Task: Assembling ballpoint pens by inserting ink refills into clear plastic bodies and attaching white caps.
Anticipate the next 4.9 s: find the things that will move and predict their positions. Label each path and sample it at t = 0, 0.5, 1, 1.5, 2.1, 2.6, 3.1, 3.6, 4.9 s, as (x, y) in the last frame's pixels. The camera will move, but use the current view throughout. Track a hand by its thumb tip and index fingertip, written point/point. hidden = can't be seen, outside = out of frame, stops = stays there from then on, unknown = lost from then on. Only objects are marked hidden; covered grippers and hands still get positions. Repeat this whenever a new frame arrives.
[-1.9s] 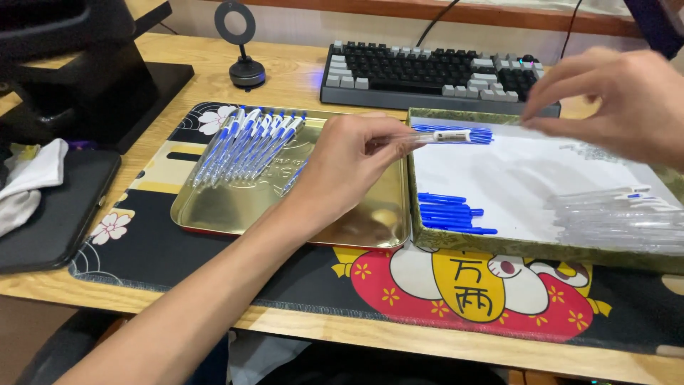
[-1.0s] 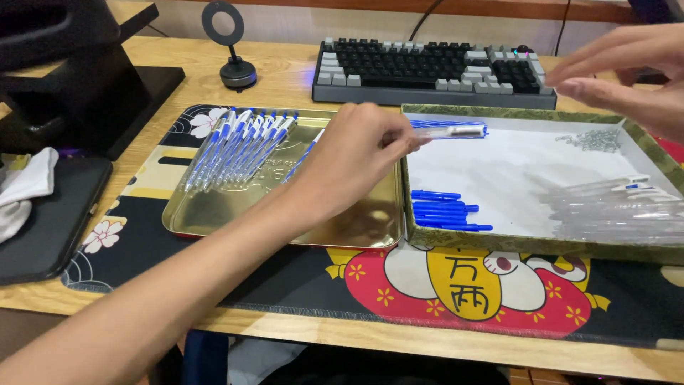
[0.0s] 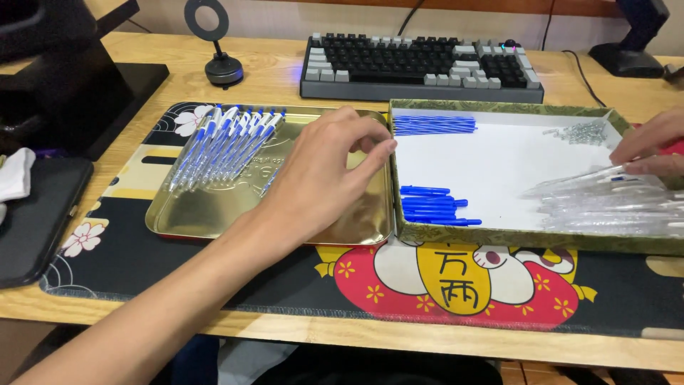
clear pen barrel with white clip: (273, 180) hidden hidden hidden (333, 112) (370, 126) (374, 127) (392, 127) (374, 125)
blue pen plunger tube: hidden hidden hidden hidden (353, 95) (399, 94) (394, 95) hidden (419, 192)
left hand: (393, 146)/(390, 154) (349, 137)/(348, 149) (306, 151)/(300, 154) (285, 148)/(266, 153) (330, 123)/(339, 137) (372, 111)/(397, 118) (373, 120)/(396, 114) (390, 126)/(405, 114) (375, 116)/(395, 126)
right hand: (630, 171)/(613, 162) (637, 177)/(620, 170) (608, 162)/(600, 170) (601, 137)/(594, 154) (405, 136)/(414, 156) (376, 169)/(381, 184) (388, 174)/(407, 193) (407, 112)/(421, 131) (439, 183)/(426, 186)

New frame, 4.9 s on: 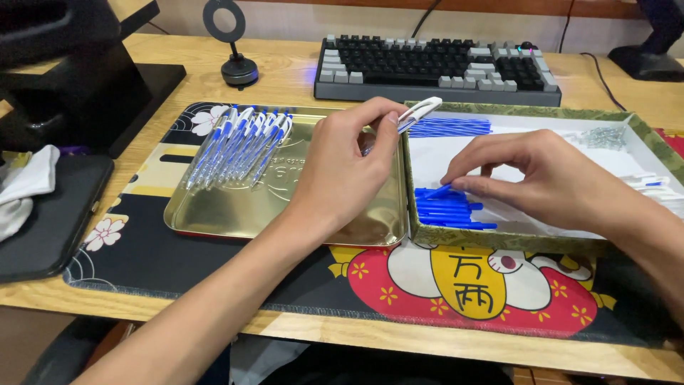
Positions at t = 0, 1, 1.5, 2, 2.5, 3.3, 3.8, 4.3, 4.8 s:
clear pen barrel with white clip: (399, 123) (440, 153) (442, 144) (393, 116) (390, 115) (390, 119) stops
blue pen plunger tube: (438, 191) (436, 174) (436, 174) (436, 174) (436, 174) (436, 174) (436, 174) (436, 174) (450, 184)
thin blue ink refill: hidden hidden (467, 151) (495, 101) (461, 114) (450, 120) hidden hidden hidden
left hand: (396, 114)/(416, 124) (415, 157)/(446, 146) (409, 152)/(438, 138) (397, 123)/(413, 99) (397, 116)/(411, 92) (400, 122)/(414, 99) stops
right hand: (458, 183)/(444, 186) (460, 168)/(442, 147) (477, 164)/(465, 157) (528, 116)/(515, 110) (501, 114)/(503, 112) (472, 119)/(472, 110) (456, 155)/(450, 150) (442, 156)/(442, 157) (433, 195)/(434, 204)

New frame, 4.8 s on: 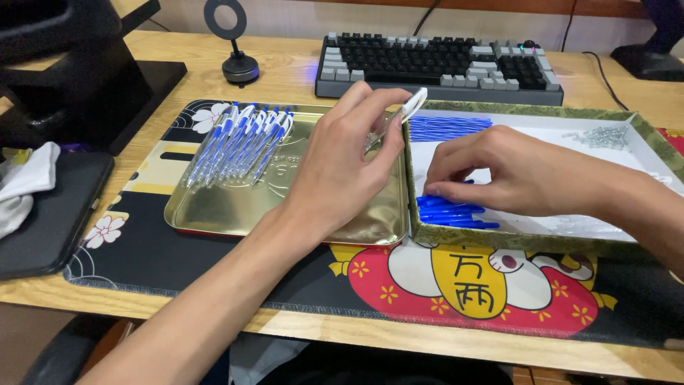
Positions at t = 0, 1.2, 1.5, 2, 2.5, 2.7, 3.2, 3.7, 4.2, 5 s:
clear pen barrel with white clip: (391, 120) (406, 116) (407, 133) (411, 141) (420, 134) (422, 135) (422, 134) (422, 136) (428, 144) (611, 180)
left hand: (400, 125)/(413, 101) (405, 128)/(421, 97) (405, 145)/(437, 131) (414, 153)/(429, 148) (396, 145)/(431, 131) (399, 148)/(433, 130) (400, 146)/(433, 128) (397, 148)/(431, 131) (423, 162)/(445, 112) (426, 153)/(446, 107)
right hand: (432, 194)/(433, 203) (451, 174)/(427, 175) (444, 160)/(421, 133) (449, 170)/(439, 167) (585, 121)/(588, 119) (598, 129)/(602, 126) (602, 125)/(602, 118) (608, 132)/(607, 129) (456, 147)/(448, 129) (662, 180)/(645, 171)

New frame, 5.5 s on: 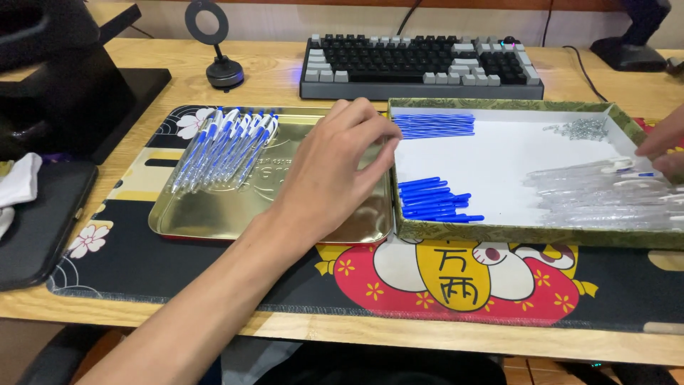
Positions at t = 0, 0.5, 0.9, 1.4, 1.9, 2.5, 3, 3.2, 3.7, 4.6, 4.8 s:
clear pen barrel with white clip: (256, 152) (256, 152) (256, 152) (298, 136) (350, 116) (376, 112) (362, 138) (371, 144) (391, 122) (387, 129) (377, 117)
blue pen plunger tube: hidden hidden hidden hidden (385, 95) (427, 90) (412, 100) (424, 108) (449, 125) (440, 105) (439, 100)
left hand: (394, 144)/(397, 141) (333, 132)/(333, 133) (321, 138)/(315, 145) (284, 152)/(299, 147) (379, 104)/(389, 78) (420, 111)/(408, 17) (419, 128)/(408, 23) (429, 145)/(408, 6) (400, 137)/(416, 117) (404, 133)/(412, 135) (401, 116)/(400, 139)
right hand: (649, 166)/(629, 152) (446, 180)/(425, 166) (438, 190)/(417, 185) (438, 176)/(420, 179) (422, 92)/(449, 132) (421, 107)/(420, 105) (436, 96)/(434, 100) (419, 118)/(413, 125) (455, 125)/(446, 126) (446, 136)/(442, 130) (452, 97)/(457, 101)

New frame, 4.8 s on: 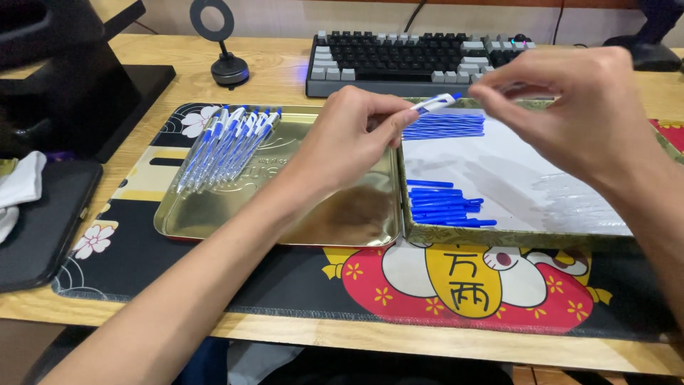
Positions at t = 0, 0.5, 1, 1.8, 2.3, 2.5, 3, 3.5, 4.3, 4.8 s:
clear pen barrel with white clip: (404, 113) (404, 106) (419, 107) (386, 111) (372, 100) (374, 100) (375, 102) (386, 126) (354, 99) (353, 100)
blue pen plunger tube: (456, 96) (455, 78) (460, 79) (458, 111) (426, 168) (425, 181) (428, 188) (431, 185) hidden hidden
thin blue ink refill: hidden hidden hidden hidden (434, 91) (434, 90) (434, 92) (411, 125) (461, 103) (454, 111)
left hand: (417, 112)/(415, 136) (416, 104)/(439, 112) (429, 114)/(428, 123) (389, 111)/(384, 133) (375, 96)/(369, 123) (376, 97)/(374, 123) (378, 99)/(372, 122) (396, 137)/(412, 120) (365, 106)/(371, 98) (368, 106)/(372, 95)
right hand: (471, 93)/(475, 97) (431, 137)/(415, 154) (421, 142)/(443, 172) (478, 106)/(477, 117) (448, 165)/(442, 168) (443, 190)/(434, 183) (443, 182)/(433, 186) (450, 165)/(444, 171) (508, 115)/(506, 113) (498, 115)/(500, 110)

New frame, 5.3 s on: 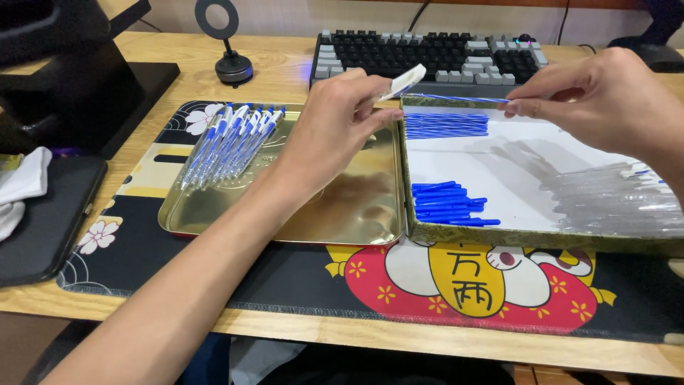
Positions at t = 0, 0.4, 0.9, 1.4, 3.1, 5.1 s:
clear pen barrel with white clip: (379, 96) (376, 107) (366, 100) (369, 102) (406, 148) (411, 133)
left hand: (400, 118)/(380, 118) (380, 113)/(397, 100) (370, 104)/(387, 93) (378, 107)/(383, 115) (405, 147)/(390, 166) (405, 140)/(388, 159)
right hand: (511, 110)/(510, 108) (499, 113)/(496, 112) (501, 106)/(498, 102) (490, 115)/(497, 107) (652, 122)/(626, 106) (619, 125)/(600, 113)

